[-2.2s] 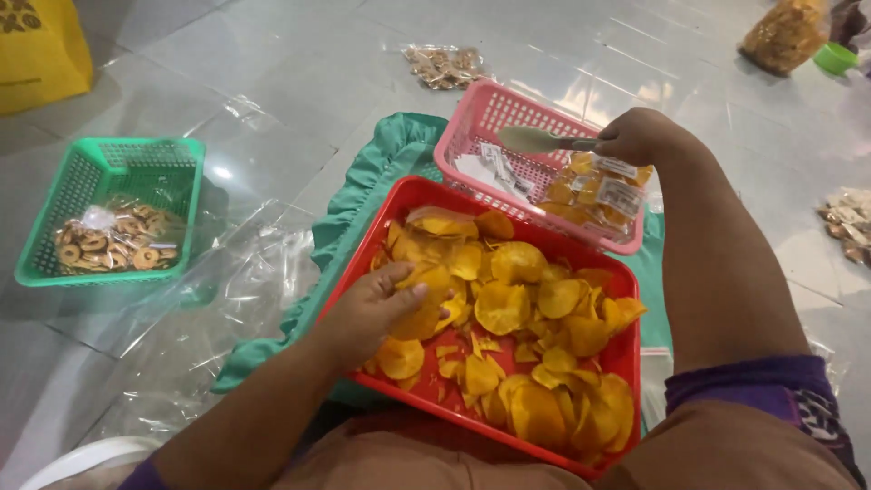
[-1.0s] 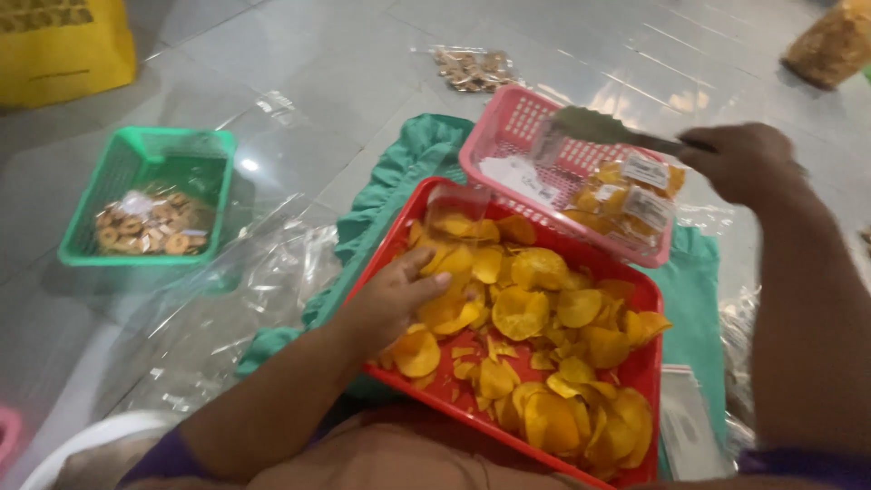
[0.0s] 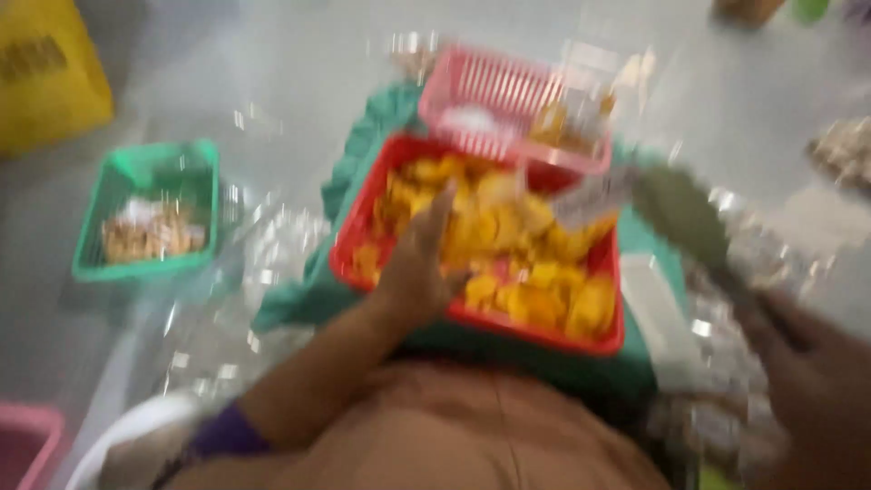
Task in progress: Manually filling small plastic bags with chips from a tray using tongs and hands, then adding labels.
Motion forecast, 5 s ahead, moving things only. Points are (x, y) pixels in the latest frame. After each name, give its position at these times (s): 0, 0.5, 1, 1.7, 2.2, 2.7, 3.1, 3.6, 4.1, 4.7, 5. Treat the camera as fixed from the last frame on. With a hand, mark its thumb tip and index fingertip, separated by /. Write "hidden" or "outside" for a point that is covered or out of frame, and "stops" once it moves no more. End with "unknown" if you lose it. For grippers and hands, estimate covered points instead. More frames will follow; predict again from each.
green-tipped metal tongs: (735, 283) (707, 290) (655, 302) (669, 298) (669, 303) (660, 300) (657, 296) (667, 297) (681, 290) (668, 281) (661, 268)
small clear bag of yellow chips: (501, 220) (517, 220) (518, 221) (521, 224) (526, 233) (525, 233) (529, 237) (522, 254) (517, 272) (509, 270) (507, 272)
white printed paper label: (592, 199) (576, 202) (561, 211) (559, 219) (560, 227) (559, 222) (559, 221) (549, 238) (548, 247) (534, 244) (528, 246)
left hand: (480, 275)/(454, 192) (488, 259)/(496, 218) (498, 257)/(503, 221) (496, 262)/(502, 223) (507, 266)/(517, 230) (511, 271)/(514, 228) (517, 271)/(507, 216) (513, 289)/(505, 263) (514, 277)/(513, 268) (511, 262)/(515, 265) (506, 261)/(512, 265)
right hand: (758, 315)/(762, 285) (709, 325)/(707, 296) (674, 327)/(654, 315) (678, 328)/(673, 307) (681, 333)/(671, 310) (678, 327)/(661, 310) (678, 324)/(658, 307) (688, 322)/(668, 302) (711, 310)/(701, 290) (701, 305)/(692, 276) (714, 298)/(705, 257)

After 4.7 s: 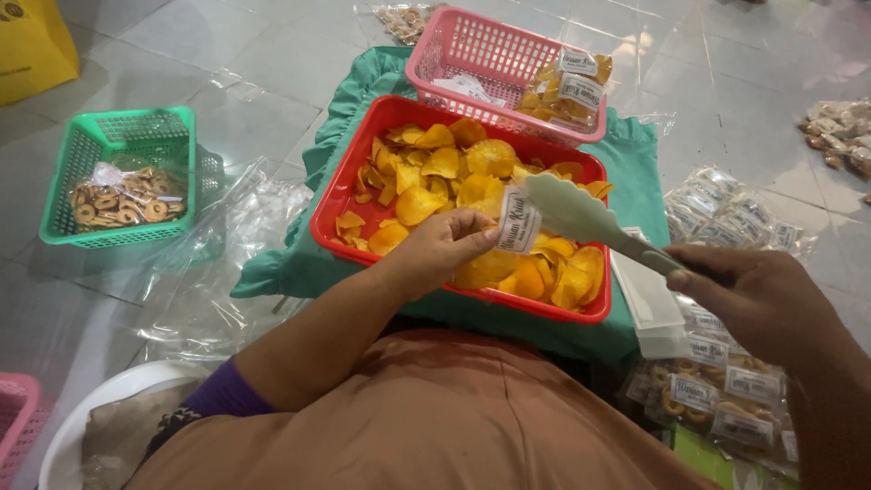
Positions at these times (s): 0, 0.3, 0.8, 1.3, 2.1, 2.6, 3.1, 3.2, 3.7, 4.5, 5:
green-tipped metal tongs: (642, 253) (636, 239) (680, 245) (675, 246) (652, 253) (645, 221) (575, 234) (592, 237) stops
small clear bag of yellow chips: (490, 245) (488, 247) (492, 257) (494, 254) (486, 243) (466, 198) (508, 235) (520, 247) (565, 228) (547, 261) (539, 271)
white printed paper label: (517, 220) (511, 222) (517, 252) (514, 249) (504, 238) (473, 186) (513, 233) (525, 245) (609, 230) (574, 273) (568, 291)
left hand: (492, 237)/(497, 240) (487, 235)/(494, 240) (491, 245)/(488, 245) (498, 239)/(481, 239) (493, 223)/(487, 225) (449, 181)/(462, 198) (488, 222)/(494, 232) (502, 236)/(506, 243) (493, 264)/(522, 229) (506, 256)/(522, 235) (513, 271)/(531, 249)
right hand: (678, 284)/(671, 256) (691, 277)/(685, 237) (764, 267)/(736, 224) (751, 263)/(726, 227) (723, 277)/(708, 253) (680, 269)/(672, 233) (582, 270)/(606, 224) (596, 256)/(601, 212) (637, 257)/(634, 232) (620, 317)/(623, 290) (603, 320)/(593, 295)

